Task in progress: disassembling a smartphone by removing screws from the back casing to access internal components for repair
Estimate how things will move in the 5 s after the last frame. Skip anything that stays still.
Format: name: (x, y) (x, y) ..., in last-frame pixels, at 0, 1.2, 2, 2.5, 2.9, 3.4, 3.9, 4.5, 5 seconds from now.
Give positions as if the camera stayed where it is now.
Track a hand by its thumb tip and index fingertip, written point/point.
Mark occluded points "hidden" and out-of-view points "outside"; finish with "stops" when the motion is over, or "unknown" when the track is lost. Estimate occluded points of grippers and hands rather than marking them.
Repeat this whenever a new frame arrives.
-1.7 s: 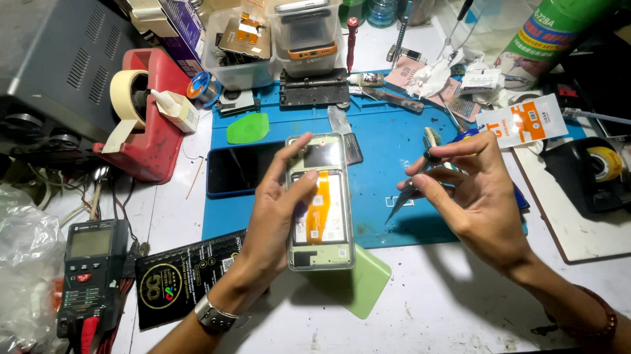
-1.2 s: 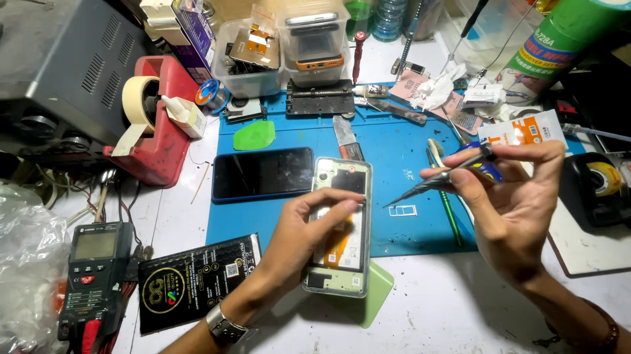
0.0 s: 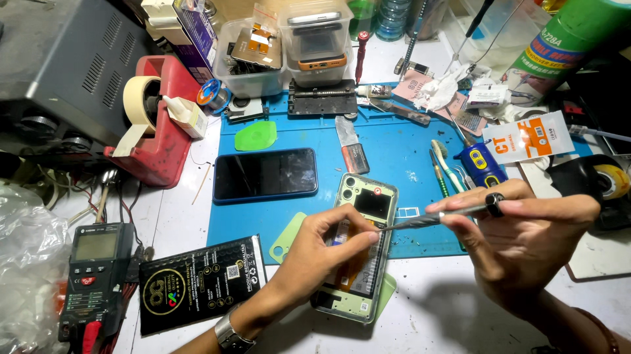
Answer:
light green opened smartphone: (355, 250) (372, 284) (376, 290) (377, 291) (374, 284) (331, 218) (333, 221) (354, 247) (354, 248)
silver precision screwdriver: (442, 215) (429, 236) (427, 247) (425, 240) (428, 239) (448, 178) (423, 192) (436, 186) (443, 194)
left hand: (377, 234)/(371, 242) (388, 261)/(392, 225) (392, 271)/(399, 231) (391, 271)/(401, 231) (389, 267)/(397, 227) (337, 200)/(300, 139) (340, 193)/(346, 206) (377, 237)/(383, 233) (376, 233)/(370, 238)
right hand: (450, 220)/(518, 205) (443, 245)/(474, 241) (425, 269)/(480, 256) (425, 266)/(477, 244) (439, 252)/(464, 249) (464, 173)/(505, 150) (426, 187)/(445, 163) (456, 179)/(487, 153) (464, 191)/(508, 172)

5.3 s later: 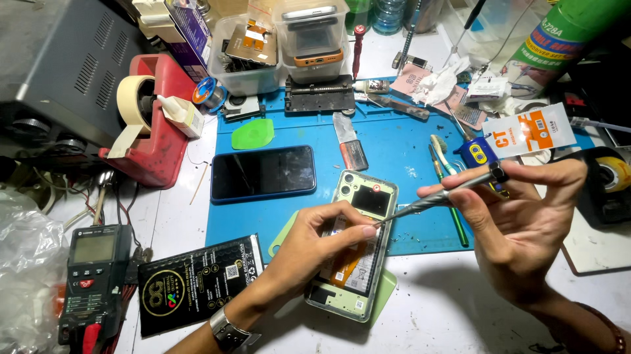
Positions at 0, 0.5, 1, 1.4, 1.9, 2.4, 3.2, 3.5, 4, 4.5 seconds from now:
light green opened smartphone: (352, 247) (356, 251) (357, 253) (357, 254) (361, 257) (361, 254) (365, 258) (364, 257) (360, 268) (359, 271)
silver precision screwdriver: (442, 197) (470, 193) (454, 195) (455, 196) (460, 209) (462, 202) (464, 189) (458, 187) (453, 213) (442, 207)
left hand: (373, 231)/(366, 236) (372, 230)/(363, 168) (373, 233)/(363, 168) (373, 234)/(361, 170) (377, 239)/(366, 174) (374, 239)/(377, 203) (381, 246)/(383, 207) (377, 241)/(373, 196) (375, 242)/(374, 209) (375, 241)/(375, 216)
right hand: (462, 195)/(513, 178) (487, 193)/(526, 188) (461, 203)/(510, 203) (461, 206)/(513, 205) (450, 212)/(524, 209) (468, 205)/(530, 206) (453, 202)/(526, 181) (451, 203)/(513, 184) (449, 217)/(519, 232) (425, 236)/(496, 210)

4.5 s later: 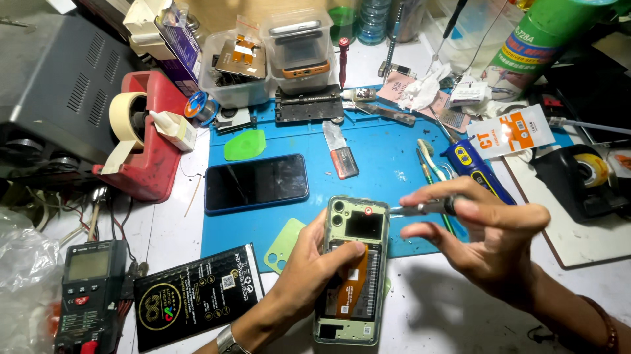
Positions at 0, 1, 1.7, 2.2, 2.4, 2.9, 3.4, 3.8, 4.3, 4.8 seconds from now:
silver precision screwdriver: (426, 207) (426, 180) (435, 189) (396, 235) (395, 241) (393, 247) (386, 249) (378, 249) (399, 212) (417, 179)
left hand: (366, 243)/(366, 219) (366, 240)/(375, 227) (379, 250)/(378, 248) (382, 255)/(387, 256) (384, 261)/(384, 264) (382, 258)/(383, 261) (382, 251)/(379, 257) (379, 248)/(375, 250) (380, 253)/(380, 252) (362, 233)/(365, 236)
right hand: (412, 236)/(474, 207) (429, 192)/(463, 141) (432, 203)/(486, 157) (397, 254)/(385, 237) (398, 263)/(394, 246) (395, 268)/(393, 251) (390, 266)/(388, 251) (383, 258)/(389, 248) (398, 226)/(401, 227) (407, 195)/(412, 184)

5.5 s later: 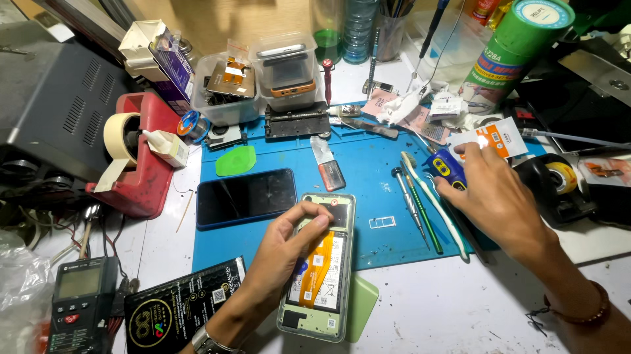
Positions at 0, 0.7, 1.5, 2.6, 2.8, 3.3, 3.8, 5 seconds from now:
light green opened smartphone: (317, 266) (308, 261) (299, 250) (298, 251) (299, 252) (299, 252) (302, 257) (305, 262)
blue electric rotary tool: (451, 173) (388, 232) (384, 231) (378, 237) (380, 235) (378, 238) (386, 229) (392, 229)
left hand: (327, 221)/(327, 227) (314, 212)/(315, 218) (300, 206)/(303, 206) (299, 208)/(302, 209) (300, 208)/(303, 209) (299, 207)/(303, 209) (302, 209)/(305, 214) (308, 213)/(308, 217)
right hand: (435, 181)/(459, 152) (378, 248)/(369, 220) (381, 248)/(385, 228) (375, 254)/(375, 230) (376, 251)/(374, 229) (375, 256)/(376, 231) (383, 249)/(381, 223) (391, 252)/(391, 220)

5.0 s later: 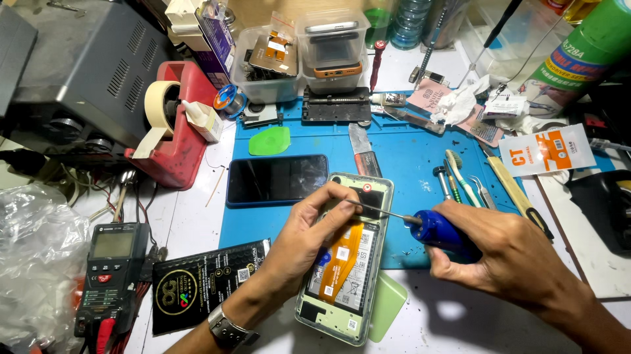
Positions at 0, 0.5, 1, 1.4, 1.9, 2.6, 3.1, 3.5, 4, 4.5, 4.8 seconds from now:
light green opened smartphone: (346, 259) (349, 265) (351, 271) (350, 273) (346, 290) (348, 287) (351, 285) (352, 273) (350, 269) (351, 271) (357, 274)
silver precision screwdriver: (446, 188) (446, 188) (446, 188) (446, 188) (446, 188) (446, 188) (446, 188) (446, 188) (446, 188) (517, 185) (484, 259)
blue electric rotary tool: (444, 235) (459, 234) (456, 238) (465, 235) (451, 254) (460, 248) (483, 197) (529, 170) (517, 190) stops
left hand: (354, 207)/(353, 211) (362, 212)/(358, 228) (366, 219)/(361, 235) (369, 228)/(362, 247) (370, 263)/(356, 277) (371, 260)/(358, 269) (371, 255)/(360, 269) (374, 247)/(368, 257) (369, 234)/(365, 243) (373, 233)/(369, 243) (379, 240)/(376, 251)
right hand: (432, 257)/(436, 224) (446, 261)/(453, 213) (446, 261)/(452, 222) (457, 266)/(458, 218) (459, 286)/(451, 239) (464, 280)/(457, 234) (475, 225)/(480, 184) (496, 184)/(521, 149) (441, 209)/(464, 209) (496, 206)/(506, 183) (461, 270)/(485, 254)

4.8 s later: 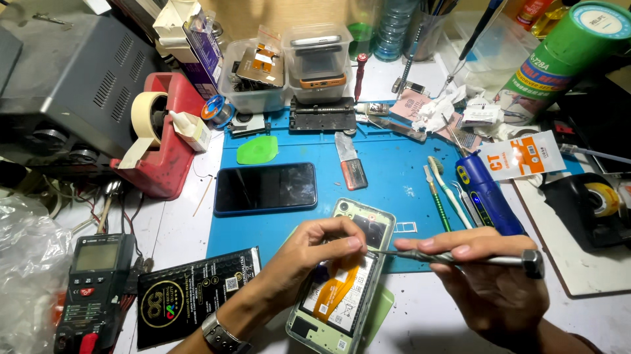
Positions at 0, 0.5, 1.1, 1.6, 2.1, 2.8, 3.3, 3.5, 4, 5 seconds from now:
light green opened smartphone: (341, 278) (342, 279) (344, 281) (347, 282) (354, 294) (356, 292) (354, 291) (345, 291) (356, 276) (358, 277)
silver precision screwdriver: (456, 258) (445, 256) (440, 255) (465, 227) (449, 215) (455, 215) (482, 212) (503, 204) (482, 201) (481, 202)
left hand: (362, 244)/(360, 255) (365, 245)/(361, 257) (363, 240)/(363, 248) (364, 239)/(349, 181) (375, 255)/(378, 244) (368, 260)/(381, 233) (364, 254)/(372, 240) (330, 231)/(346, 243) (329, 233)/(327, 234) (338, 230)/(351, 232)
right hand: (440, 271)/(461, 255) (431, 269)/(447, 254) (420, 266)/(446, 250) (442, 242)/(504, 205) (431, 227)/(502, 217) (436, 223)/(512, 211) (468, 215)/(558, 203) (495, 191)/(499, 214) (496, 193)/(494, 203) (487, 193)/(487, 206)

